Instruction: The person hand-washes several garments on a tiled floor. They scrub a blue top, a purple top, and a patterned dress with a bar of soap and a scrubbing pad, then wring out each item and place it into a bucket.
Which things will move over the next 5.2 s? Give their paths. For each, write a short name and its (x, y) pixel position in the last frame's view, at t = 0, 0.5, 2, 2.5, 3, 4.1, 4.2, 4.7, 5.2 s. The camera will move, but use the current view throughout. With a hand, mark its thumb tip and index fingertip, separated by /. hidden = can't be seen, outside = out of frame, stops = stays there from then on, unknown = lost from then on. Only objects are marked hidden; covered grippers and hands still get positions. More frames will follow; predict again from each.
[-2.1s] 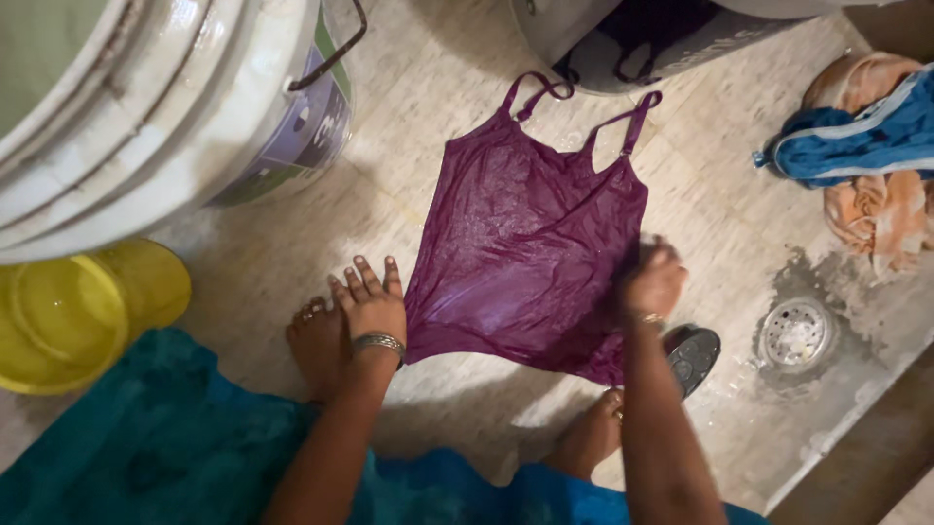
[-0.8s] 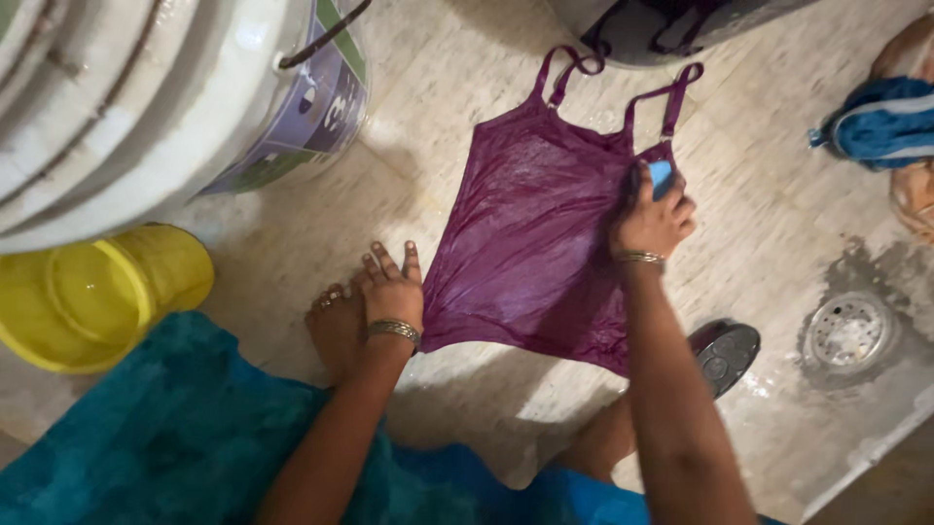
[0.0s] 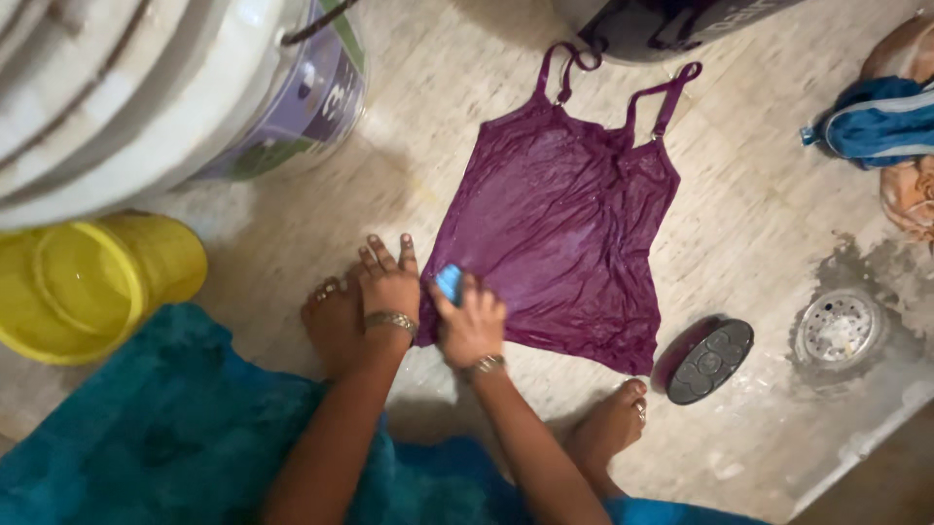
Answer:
purple camisole top: (558, 238) (551, 238) (552, 245) (556, 239) (670, 476) (579, 228) (583, 231) (583, 247) (593, 241)
blue soap bar: (450, 284) (481, 288) (583, 305) (613, 340) outside (534, 262) (637, 239) (488, 269) (454, 294)
left hand: (405, 266)/(404, 229) (401, 270)/(400, 233) (401, 275)/(406, 241) (431, 318)/(426, 313) (383, 343)/(360, 320) (452, 327)/(461, 323) (452, 329)/(458, 327) (451, 345)/(448, 348) (452, 352)/(448, 355)
right hand: (449, 315)/(437, 284) (470, 320)/(500, 291) (580, 325)/(586, 329) (614, 331)/(634, 334) outside (539, 285)/(531, 258) (627, 262)/(624, 235) (526, 312)/(497, 296) (480, 317)/(470, 309)

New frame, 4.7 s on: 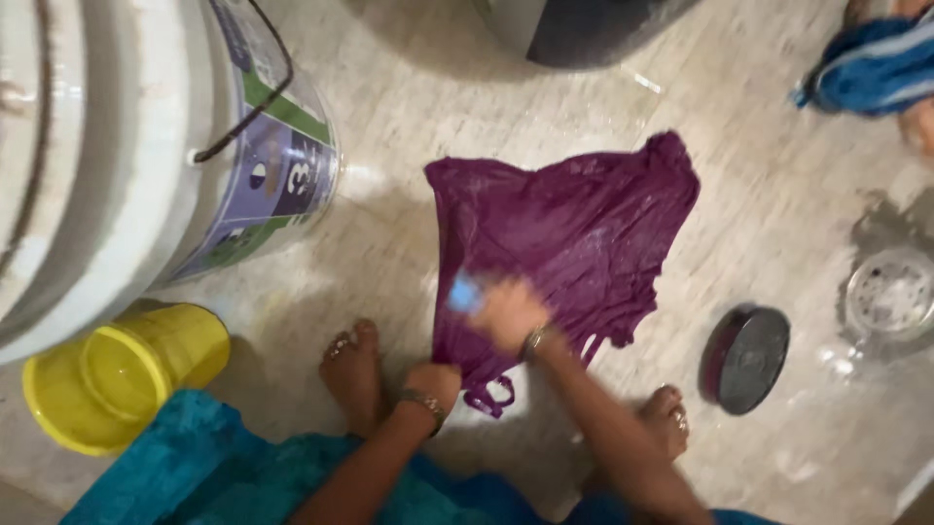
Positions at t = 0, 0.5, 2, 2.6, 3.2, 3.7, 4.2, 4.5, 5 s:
purple camisole top: (555, 251) (563, 243) (547, 255) (550, 253) (537, 257) (548, 255) (544, 256) (545, 258) (544, 265)
blue soap bar: (466, 293) (436, 324) (655, 190) (706, 235) (352, 285) stops
black oval scrub brush: (749, 359) (749, 359) (749, 359) (749, 359) (749, 359) (424, 323) (491, 297) (627, 209) (669, 238)
left hand: (444, 376)/(443, 379) (447, 382)/(444, 386) (433, 391)/(438, 390) (430, 392)/(435, 389) (425, 394)/(431, 392) (429, 394)/(430, 395) (431, 393)/(429, 396) (426, 388)/(430, 389) (419, 392)/(425, 388)
right hand: (501, 329)/(471, 319) (454, 344)/(446, 336) (643, 212)/(643, 177) (674, 233)/(697, 216) (554, 270)/(596, 244) (432, 351)/(448, 306) (499, 325)/(529, 305) (576, 243)/(624, 207) (613, 264)/(664, 224)

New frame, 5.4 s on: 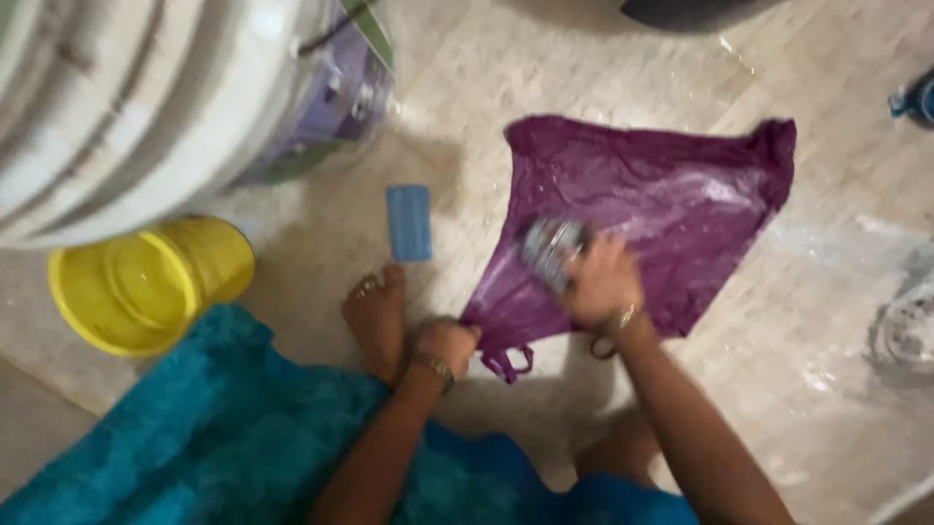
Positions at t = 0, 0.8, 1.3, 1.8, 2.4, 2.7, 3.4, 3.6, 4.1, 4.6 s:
purple camisole top: (642, 226) (627, 233) (643, 230) (633, 240) (600, 257) (597, 261) (594, 253) (599, 250) (616, 237) (558, 251)
black oval scrub brush: (556, 252) (505, 286) (553, 278) (565, 285) (664, 209) (746, 173) (745, 164) (823, 143) (885, 109) (674, 312)
left hand: (462, 351)/(467, 346) (459, 351)/(463, 349) (468, 354)/(470, 347) (487, 347)/(483, 338) (520, 220)/(520, 198) (539, 188)/(536, 181) (498, 206)/(489, 201) (501, 204)/(490, 196) (500, 193)/(490, 189) (490, 262)/(473, 256)
right hand: (558, 290)/(559, 248) (512, 312)/(516, 254) (551, 316)/(557, 267) (566, 296)/(582, 266) (605, 259)/(623, 224) (627, 217)/(665, 197) (645, 214)/(681, 185) (693, 185)/(756, 167) (780, 128)/(858, 111) (594, 281)/(665, 252)

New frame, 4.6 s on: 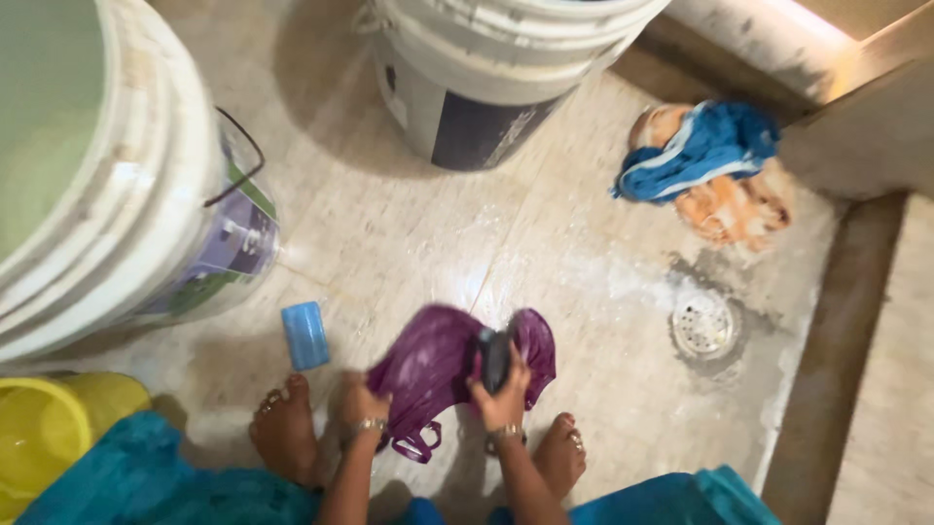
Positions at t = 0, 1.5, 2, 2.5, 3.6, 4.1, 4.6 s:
purple camisole top: (445, 365) (475, 328) (481, 323) (486, 323) (511, 317) (509, 317) (503, 325)
black oval scrub brush: (493, 360) (462, 371) (545, 334) (489, 324) (408, 353) (409, 372) (629, 395)
left hand: (393, 387)/(379, 387) (404, 421)/(389, 417) (408, 414)/(390, 409) (402, 409)/(387, 406) (401, 414)/(383, 406) (396, 410)/(387, 406) (397, 417)/(391, 412)
right hand: (474, 378)/(517, 343) (453, 404)/(479, 369) (522, 368)/(544, 364) (481, 368)/(500, 343) (449, 382)/(435, 348) (443, 382)/(459, 349) (601, 388)/(649, 376)

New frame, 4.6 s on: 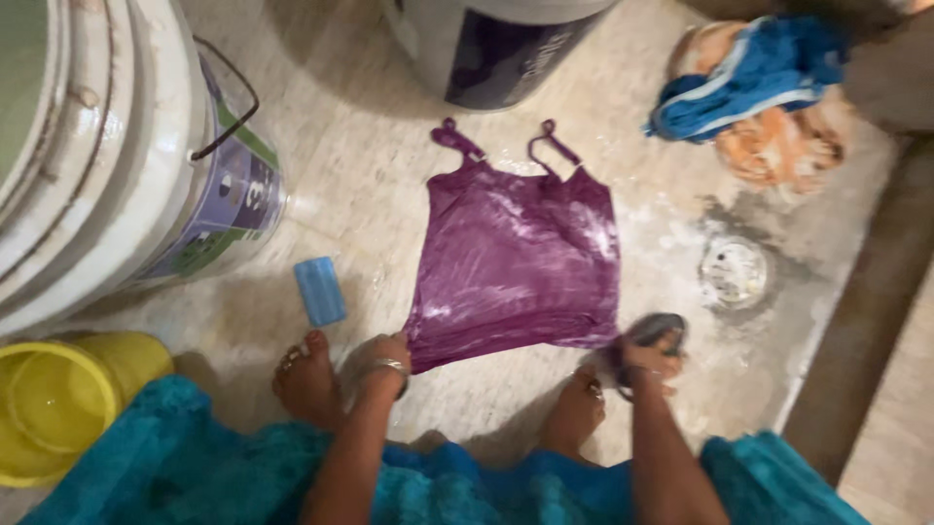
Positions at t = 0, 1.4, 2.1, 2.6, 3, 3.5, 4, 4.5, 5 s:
purple camisole top: (518, 262) (457, 395) (507, 391) (429, 406) (460, 422) (515, 399) (494, 395) (434, 412) (521, 424)
black oval scrub brush: (652, 344) (616, 362) stops
left hand: (404, 355)/(398, 349) (368, 518)/(331, 459) (413, 495)/(387, 449) (330, 431)/(336, 402) outside/(458, 428) (421, 427)/(414, 385) (482, 451)/(472, 401) (443, 476)/(423, 441) (488, 516)/(480, 442)
right hand: (619, 332)/(671, 322) (520, 399)/(518, 389) (607, 384)/(618, 374) (552, 429)/(536, 416) (489, 440)/(491, 446) (720, 478)/(666, 449) (588, 457)/(551, 445) (576, 369)/(580, 343) (598, 452)/(516, 412)

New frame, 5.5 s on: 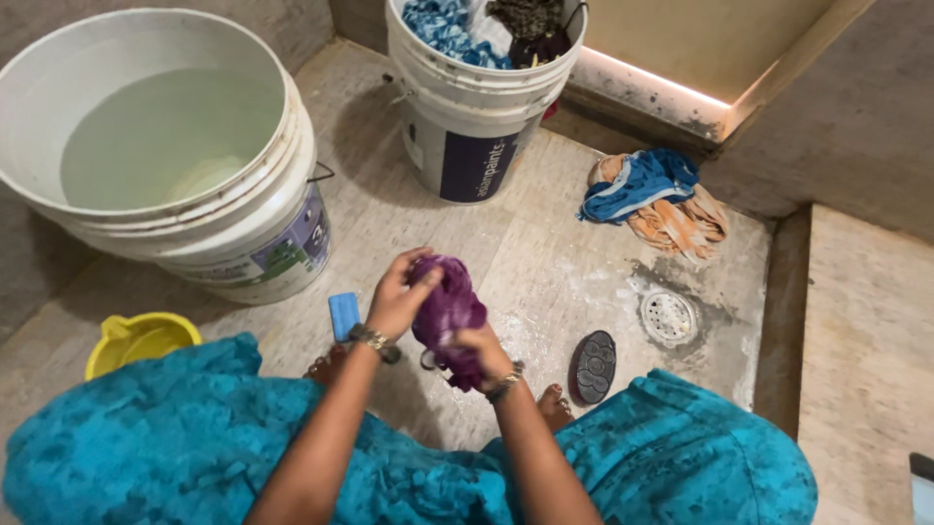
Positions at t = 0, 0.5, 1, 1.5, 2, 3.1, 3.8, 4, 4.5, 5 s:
purple camisole top: (450, 314) (455, 304) (479, 303) (428, 360) (527, 270) (633, 165) stops
white laundry bucket with dark label: (477, 90) (477, 90) (477, 90) (477, 90) (477, 90) outside (463, 43) (478, 66) (523, 81) (509, 55)
dark leopard-print garment: (528, 16) (528, 16) (528, 16) (528, 16) (528, 16) (528, 16) (528, 16) (528, 16) (580, 83) (523, 113)
left hand: (437, 273)/(429, 253) (470, 290)/(452, 262) (472, 270)/(452, 251) (440, 329)/(450, 334) (443, 255)/(430, 239) (472, 69)/(471, 78) (477, 172)/(471, 179) (485, 210)/(478, 193) (495, 194)/(490, 203) (465, 181)/(459, 184)
right hand: (451, 339)/(437, 323) (432, 341)/(447, 323) (532, 294)/(495, 281) (428, 339)/(439, 337) (548, 250)/(543, 248) (481, 85)/(487, 90) (488, 189)/(488, 180) (498, 205)/(493, 199) (557, 133)/(571, 111) (513, 222)/(512, 208)

